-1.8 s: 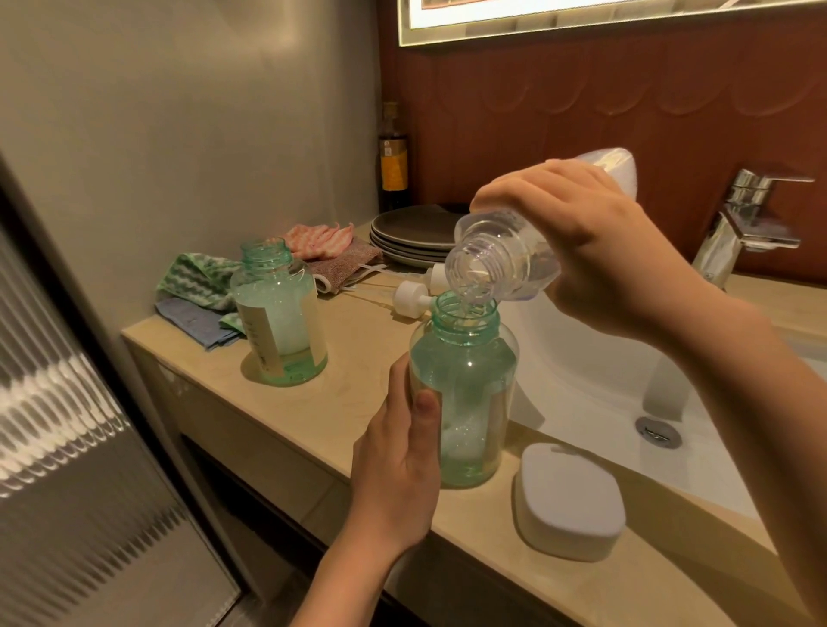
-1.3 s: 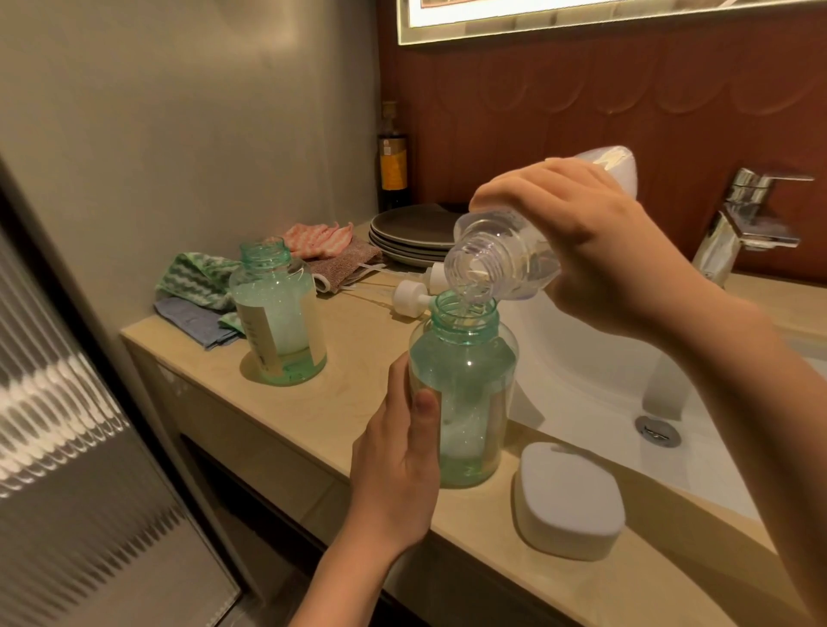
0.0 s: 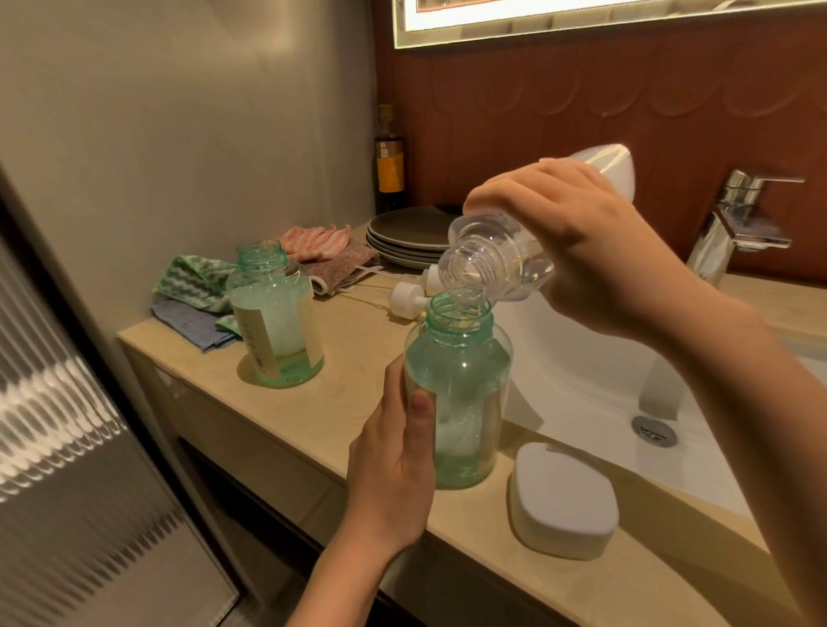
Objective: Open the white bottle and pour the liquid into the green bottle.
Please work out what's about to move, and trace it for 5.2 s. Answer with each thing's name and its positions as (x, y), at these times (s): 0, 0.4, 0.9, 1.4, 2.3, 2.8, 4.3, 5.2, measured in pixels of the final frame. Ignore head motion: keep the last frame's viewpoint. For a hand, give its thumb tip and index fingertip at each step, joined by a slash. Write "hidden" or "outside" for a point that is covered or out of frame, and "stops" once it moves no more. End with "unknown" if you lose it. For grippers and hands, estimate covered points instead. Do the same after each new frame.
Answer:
clear and frosted white bottle: (530, 235) (531, 235) (530, 235) (530, 235) (529, 235) (532, 233) (549, 203) (560, 185)
right hand: (528, 269)/(469, 209) (531, 267)/(471, 207) (535, 267)/(470, 207) (532, 266)/(469, 207) (535, 258)/(470, 202) (527, 254)/(468, 199) (538, 231)/(467, 200) (525, 229)/(464, 196)

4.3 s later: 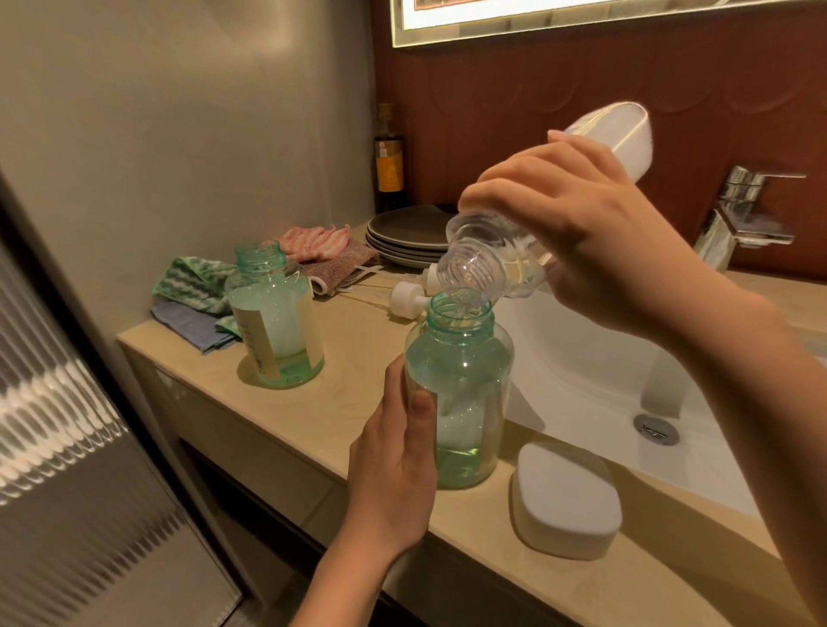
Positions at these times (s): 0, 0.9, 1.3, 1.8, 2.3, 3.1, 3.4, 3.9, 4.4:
clear and frosted white bottle: (549, 200) (560, 182) (570, 182) (577, 183) (579, 158) (540, 75) (534, 74) (546, 79) (544, 243)
green translucent bottle: hidden hidden (456, 394) (452, 398) (446, 403) (453, 396) (457, 393) (453, 396) (418, 371)
right hand: (538, 229)/(466, 199) (526, 227)/(464, 194) (531, 226)/(470, 195) (535, 240)/(471, 198) (523, 248)/(458, 205) (510, 221)/(423, 205) (508, 222)/(420, 208) (494, 222)/(426, 212) (536, 271)/(474, 192)

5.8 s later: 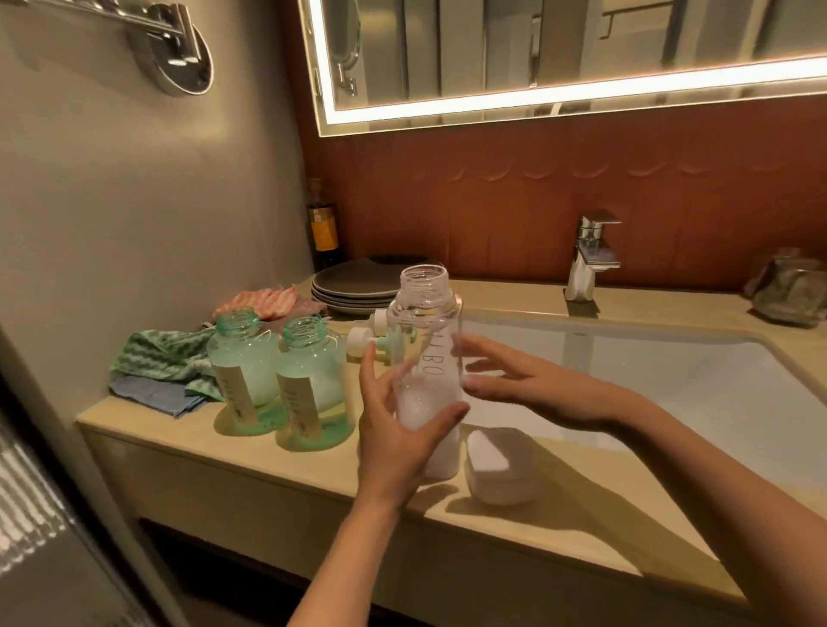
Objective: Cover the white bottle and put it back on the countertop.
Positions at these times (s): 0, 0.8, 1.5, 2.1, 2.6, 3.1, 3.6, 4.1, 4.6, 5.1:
white bottle cap: (501, 465) (481, 231) (427, 276) (422, 280) stops
left hand: (474, 408)/(377, 335) (481, 423)/(432, 375) (487, 424)/(426, 373) (477, 428)/(428, 374) (477, 424)/(430, 377) (480, 420)/(429, 370) (481, 420)/(429, 374) (479, 426)/(430, 376) (480, 425)/(429, 375) (483, 423)/(425, 369)
right hand: (451, 382)/(440, 327) (481, 195)/(452, 202) (405, 256)/(375, 246) (414, 259)/(372, 240) (440, 223)/(391, 191) (408, 247)/(388, 245) (394, 276)/(381, 257) (415, 272)/(385, 238) (400, 221)/(362, 223) (385, 283)/(416, 257)

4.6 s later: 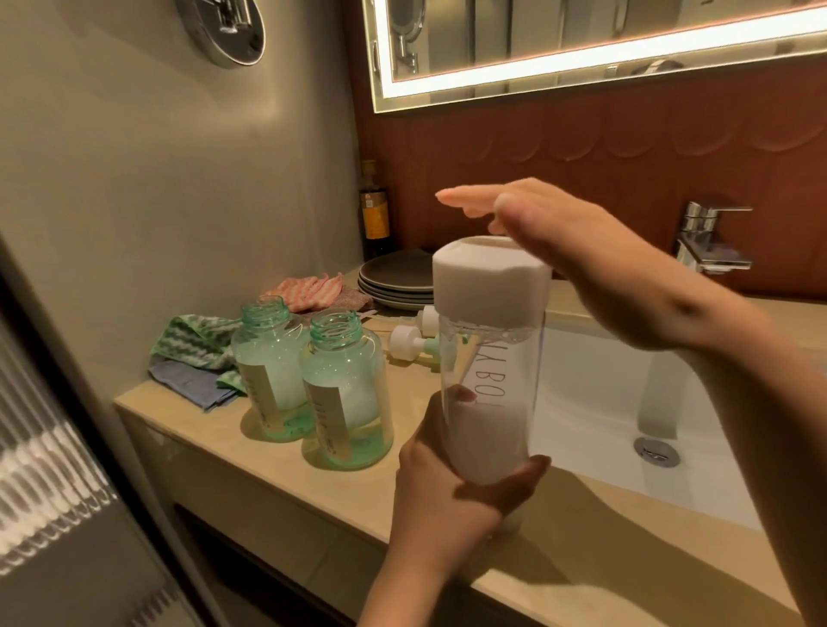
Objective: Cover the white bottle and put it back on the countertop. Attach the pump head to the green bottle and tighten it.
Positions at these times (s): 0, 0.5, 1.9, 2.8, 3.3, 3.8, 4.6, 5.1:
clear and frosted white bottle: (488, 403) (489, 404) (483, 400) (396, 321) (350, 291) (358, 312) stops
white bottle cap: (490, 281) (491, 281) (485, 279) (391, 235) (345, 230) stops
green translucent bottle: (346, 390) (346, 390) (346, 390) (350, 379) (350, 374) (356, 375) (386, 388) (445, 396)
green and white pump head: (407, 343) (407, 343) (407, 343) hidden hidden (414, 341) (478, 242) (436, 127)
left hand: (555, 476)/(486, 396) (561, 476)/(481, 388) (559, 461)/(457, 384) (397, 399)/(297, 363) (400, 399)/(297, 365) (405, 402)/(302, 368) (431, 418)/(350, 374) (493, 447)/(423, 383)
right hand: (463, 186)/(411, 196) (436, 276)/(480, 243) (419, 341)/(496, 177) (374, 322)/(410, 275) (338, 301)/(375, 268) (423, 359)/(432, 323) (488, 166)/(476, 159) outside/(418, 13)

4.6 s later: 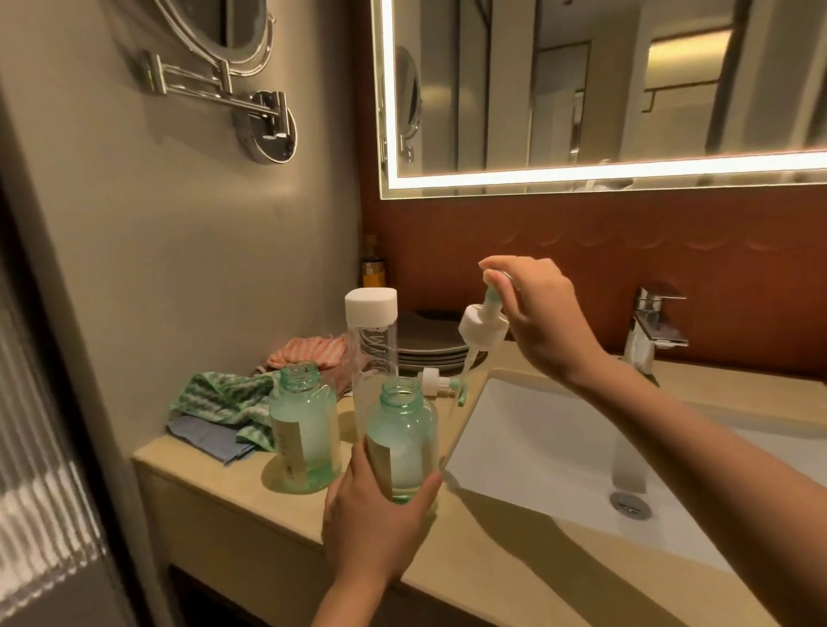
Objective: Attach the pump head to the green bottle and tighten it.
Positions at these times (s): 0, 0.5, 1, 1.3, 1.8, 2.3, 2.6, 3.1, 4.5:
green translucent bottle: (402, 442) (456, 448) (454, 454) stops
green and white pump head: (483, 326) (467, 262) (447, 371) (456, 375) (457, 390) stops
left hand: (443, 468)/(368, 429) (497, 492)/(433, 438) (492, 492)/(418, 432) (492, 496)/(422, 436) (489, 500)/(431, 434) stops
right hand: (491, 272)/(480, 263) (461, 172)/(450, 183) (439, 302)/(418, 300) (454, 303)/(427, 299) (470, 370)/(437, 315) (446, 411)/(428, 373) (433, 400)/(426, 366) (433, 419)/(422, 364) (438, 373)/(434, 383)

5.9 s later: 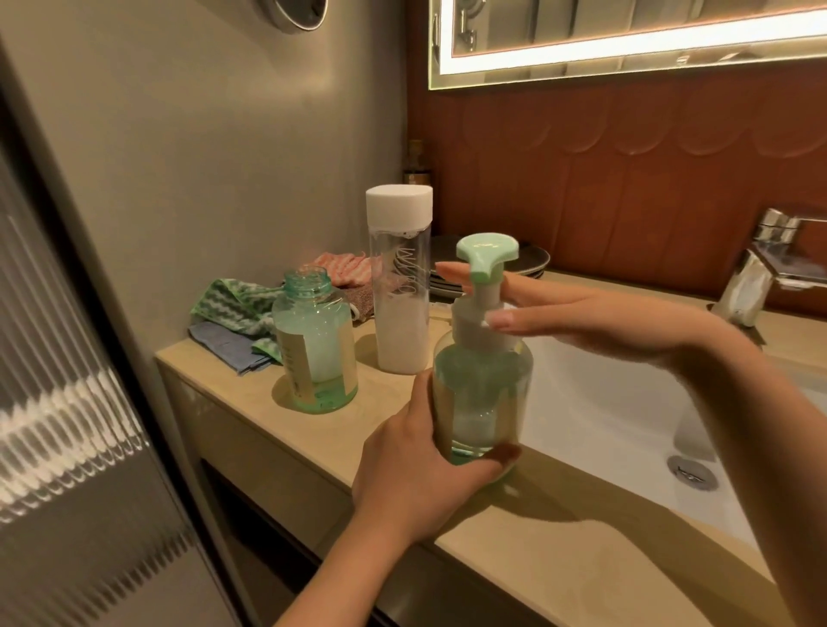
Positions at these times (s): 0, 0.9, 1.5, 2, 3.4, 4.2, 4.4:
left hand: (520, 450)/(453, 361) (521, 456)/(459, 370) (517, 451)/(456, 372) (521, 452)/(456, 369) (517, 446)/(450, 385) (516, 449)/(454, 375) (516, 447)/(452, 372)
right hand: (473, 323)/(442, 266) (487, 326)/(440, 273) (430, 328)/(421, 294) (456, 343)/(445, 287) (456, 326)/(465, 296) (448, 333)/(460, 288) (423, 327)/(469, 291)

